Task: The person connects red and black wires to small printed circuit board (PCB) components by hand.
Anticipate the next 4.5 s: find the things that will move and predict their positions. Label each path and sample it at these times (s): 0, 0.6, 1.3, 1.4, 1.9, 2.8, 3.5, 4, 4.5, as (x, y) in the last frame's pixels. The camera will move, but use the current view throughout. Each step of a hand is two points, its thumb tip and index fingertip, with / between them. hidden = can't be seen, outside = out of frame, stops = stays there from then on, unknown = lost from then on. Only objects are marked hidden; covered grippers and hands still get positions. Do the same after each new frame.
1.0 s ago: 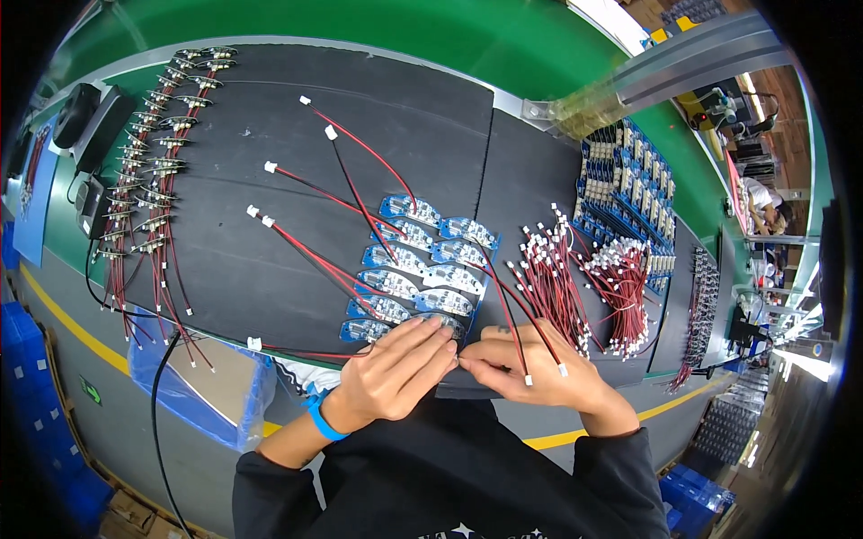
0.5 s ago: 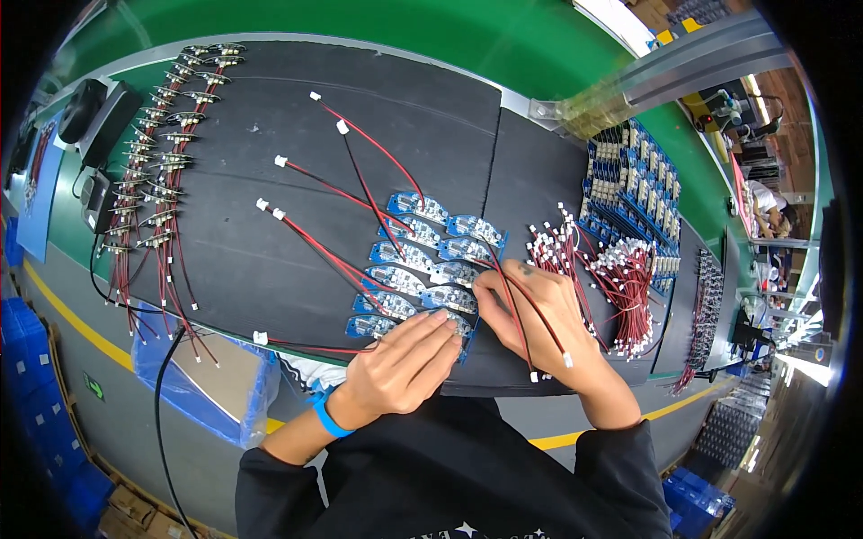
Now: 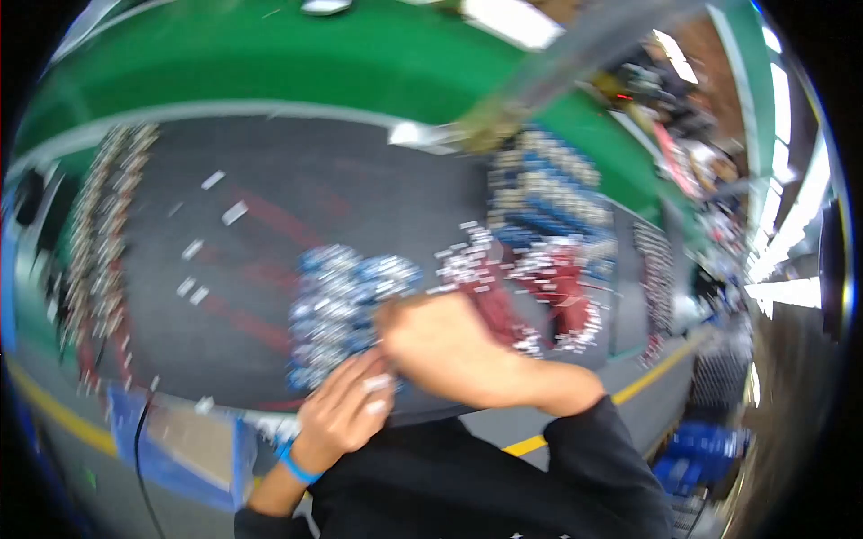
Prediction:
red and black wire with white connectors: hidden (427, 336) (362, 391) stops
red and black wire with white connectors: hidden hidden hidden hidden (478, 325) hidden (468, 347) (433, 428) (433, 428)
left hand: (379, 387)/(383, 376) (356, 387)/(361, 376) (374, 385)/(376, 375) (374, 389)/(377, 376) (376, 398)/(381, 383) (383, 399)/(389, 385) (359, 395)/(360, 387) (348, 390)/(356, 385) (366, 392)/(365, 385)
right hand: (401, 344)/(399, 331) (352, 351)/(361, 351) (491, 404)/(483, 389) (475, 342)/(475, 326) (446, 312)/(454, 307) (402, 353)/(413, 347) (369, 373)/(370, 365) (458, 317)/(470, 301) (488, 309)/(491, 304)

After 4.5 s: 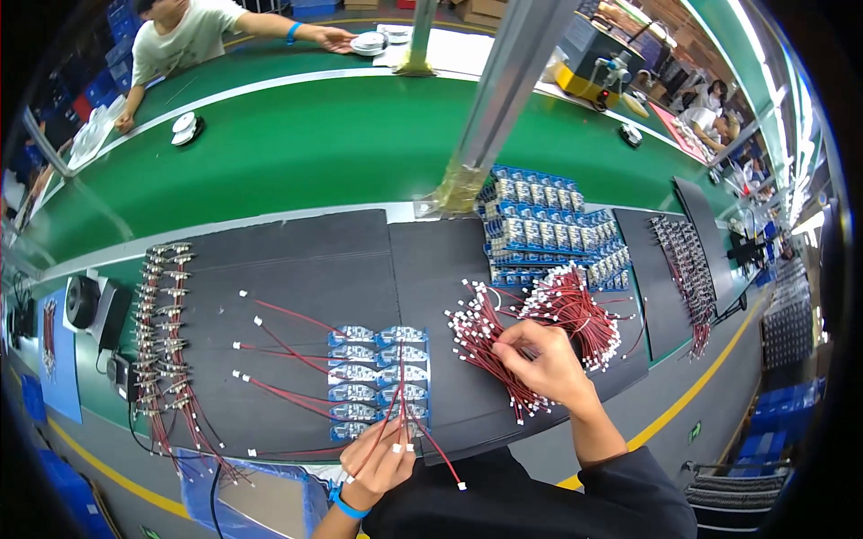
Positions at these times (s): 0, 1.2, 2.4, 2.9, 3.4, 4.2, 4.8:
red and black wire with white connectors: (523, 354) (409, 415) (477, 421) (411, 465) (411, 465) (411, 465) hidden
red and black wire with white connectors: hidden hidden hidden hidden (502, 332) (459, 381) (484, 440)
left hand: (401, 436)/(399, 430) (415, 446)/(415, 434) (410, 446)/(413, 436) (409, 446)/(411, 434) (410, 457)/(412, 447) (419, 455)/(419, 443) (419, 493)/(412, 493)
right hand: (499, 348)/(502, 344) (437, 414)/(436, 405) (422, 436)/(414, 423) (492, 352)/(496, 347) (504, 322)/(509, 318) (482, 376)/(477, 373) (466, 421)/(458, 413)

